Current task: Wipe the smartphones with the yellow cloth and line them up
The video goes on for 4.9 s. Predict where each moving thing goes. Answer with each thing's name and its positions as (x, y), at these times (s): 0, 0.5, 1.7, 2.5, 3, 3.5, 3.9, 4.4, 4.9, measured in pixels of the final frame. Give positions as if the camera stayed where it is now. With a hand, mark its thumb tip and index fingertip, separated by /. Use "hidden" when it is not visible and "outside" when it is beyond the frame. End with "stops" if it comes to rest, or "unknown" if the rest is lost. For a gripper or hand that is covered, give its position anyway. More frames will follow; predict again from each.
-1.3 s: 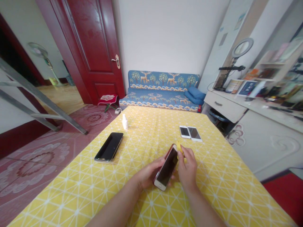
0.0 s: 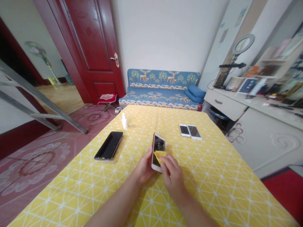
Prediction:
yellow cloth: (160, 156) (178, 147) (175, 154) (164, 158) (154, 169) (156, 154) (161, 150) (169, 148) (151, 168)
white smartphone in reddish-brown case: (159, 152) (166, 167) (160, 164) (149, 149) (149, 147) (153, 153) (158, 163) (159, 166) (150, 158)
left hand: (153, 147)/(162, 151) (166, 160)/(171, 150) (156, 152)/(167, 156) (147, 147)/(146, 146) (147, 146)/(145, 144) (153, 148)/(155, 147) (158, 152)/(165, 160) (157, 160)/(168, 157) (146, 149)/(158, 145)
right hand: (163, 164)/(157, 158) (178, 152)/(174, 145) (176, 152)/(174, 151) (165, 158)/(165, 157) (155, 174)/(153, 173) (161, 167)/(157, 158) (166, 162)/(160, 151) (176, 155)/(169, 144) (161, 173)/(151, 170)

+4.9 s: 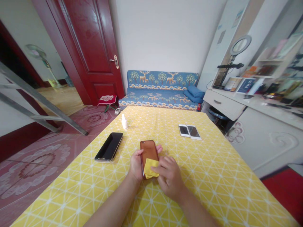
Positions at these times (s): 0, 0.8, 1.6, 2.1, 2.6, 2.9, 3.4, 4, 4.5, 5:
yellow cloth: (151, 168) (163, 150) (155, 185) (155, 185) (155, 185) (155, 185) (155, 185) (149, 184) (153, 179) (153, 179)
white smartphone in reddish-brown case: (150, 158) (157, 172) (144, 150) (171, 147) (216, 136) (210, 134) (203, 133) stops
left hand: (145, 150)/(158, 146) (159, 154)/(167, 160) (137, 141)/(134, 136) (155, 149)/(150, 140) (158, 150)/(157, 145) (158, 150)/(157, 146) (158, 150)/(157, 146) (153, 148)/(152, 144) (121, 145)/(106, 136) (120, 147)/(107, 138)
right hand: (161, 173)/(151, 170) (169, 156)/(162, 147) (155, 167)/(155, 158) (178, 149)/(177, 148) (218, 138)/(224, 136) (213, 138)/(218, 137) (208, 136)/(213, 137) (146, 193)/(148, 180) (150, 179)/(150, 178) (150, 179)/(150, 178)

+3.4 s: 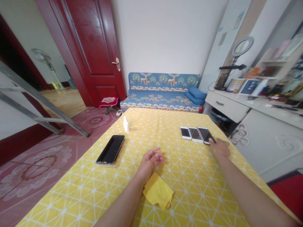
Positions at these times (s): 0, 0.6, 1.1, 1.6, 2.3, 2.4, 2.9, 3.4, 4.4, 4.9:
yellow cloth: (158, 190) (152, 189) (156, 184) (155, 184) (165, 177) (168, 173) (173, 159) (165, 160) (156, 168) (176, 153)
black smartphone: (111, 149) (111, 149) (112, 147) (114, 146) (150, 150) (153, 149) (161, 156) (165, 160) (165, 160) (168, 170)
left hand: (160, 154)/(160, 149) (155, 152)/(155, 147) (123, 148)/(108, 139) (122, 150)/(109, 141) (149, 150)/(152, 148) (150, 150)/(155, 148) (155, 151)/(166, 156) (158, 153)/(167, 163) (159, 154)/(164, 169) (167, 169)/(176, 165)
right hand: (211, 139)/(217, 140) (149, 198)/(151, 185) (153, 184)/(152, 183) (152, 183)/(152, 183) (161, 165)/(162, 169) (167, 161)/(166, 163) (175, 161)/(173, 155) (169, 163)/(163, 155) (160, 176)/(152, 168) (180, 157)/(175, 148)

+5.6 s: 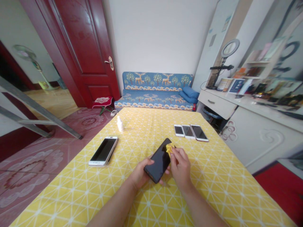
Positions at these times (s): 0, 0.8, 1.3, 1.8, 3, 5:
yellow cloth: (170, 149) (167, 152) (163, 160) (149, 166) (169, 149) (148, 166)
black smartphone: (159, 160) (155, 152) (161, 156) (158, 153) (158, 162) (154, 150)
left hand: (154, 160)/(164, 158) (149, 151)/(154, 149) (156, 157)/(157, 149) (152, 152)/(164, 163) (154, 157)/(158, 161) (150, 152)/(156, 160)
right hand: (173, 154)/(169, 147) (169, 156)/(166, 151) (164, 165)/(160, 159) (153, 173)/(146, 168) (174, 154)/(168, 147) (152, 171)/(145, 166)

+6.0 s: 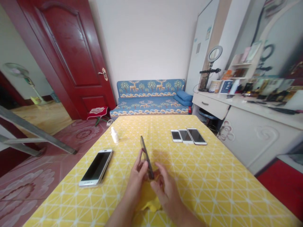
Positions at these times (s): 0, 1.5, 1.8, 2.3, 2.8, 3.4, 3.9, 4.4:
yellow cloth: (149, 199) (149, 199) (149, 199) (142, 194) (142, 192) (165, 172) (159, 169) (155, 171)
black smartphone: (147, 158) (206, 156) (203, 152) stops
white smartphone with pink back: (96, 166) (96, 166) (96, 166) (97, 166) (100, 164) (141, 164) (149, 171) (155, 177)
right hand: (153, 180)/(154, 164) (205, 163)/(209, 156) (199, 157)/(203, 151) (151, 200)/(145, 196) (154, 196)/(147, 193) (167, 167)/(166, 168) (167, 172)/(161, 167) (165, 175)/(156, 166)

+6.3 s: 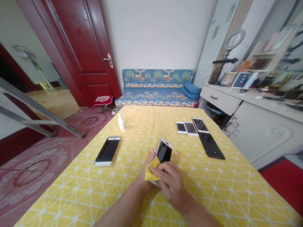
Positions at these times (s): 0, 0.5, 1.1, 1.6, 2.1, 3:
yellow cloth: (152, 170) (184, 151) (160, 166) (180, 156) (179, 155) (158, 166)
white smartphone with pink back: hidden (166, 169) (155, 153) (165, 168) (160, 166) (152, 160)
right hand: (162, 175)/(151, 168) (185, 152)/(181, 150) (168, 173)/(159, 163) (181, 161)/(179, 151) (181, 154)/(178, 158) (167, 172)/(158, 168)

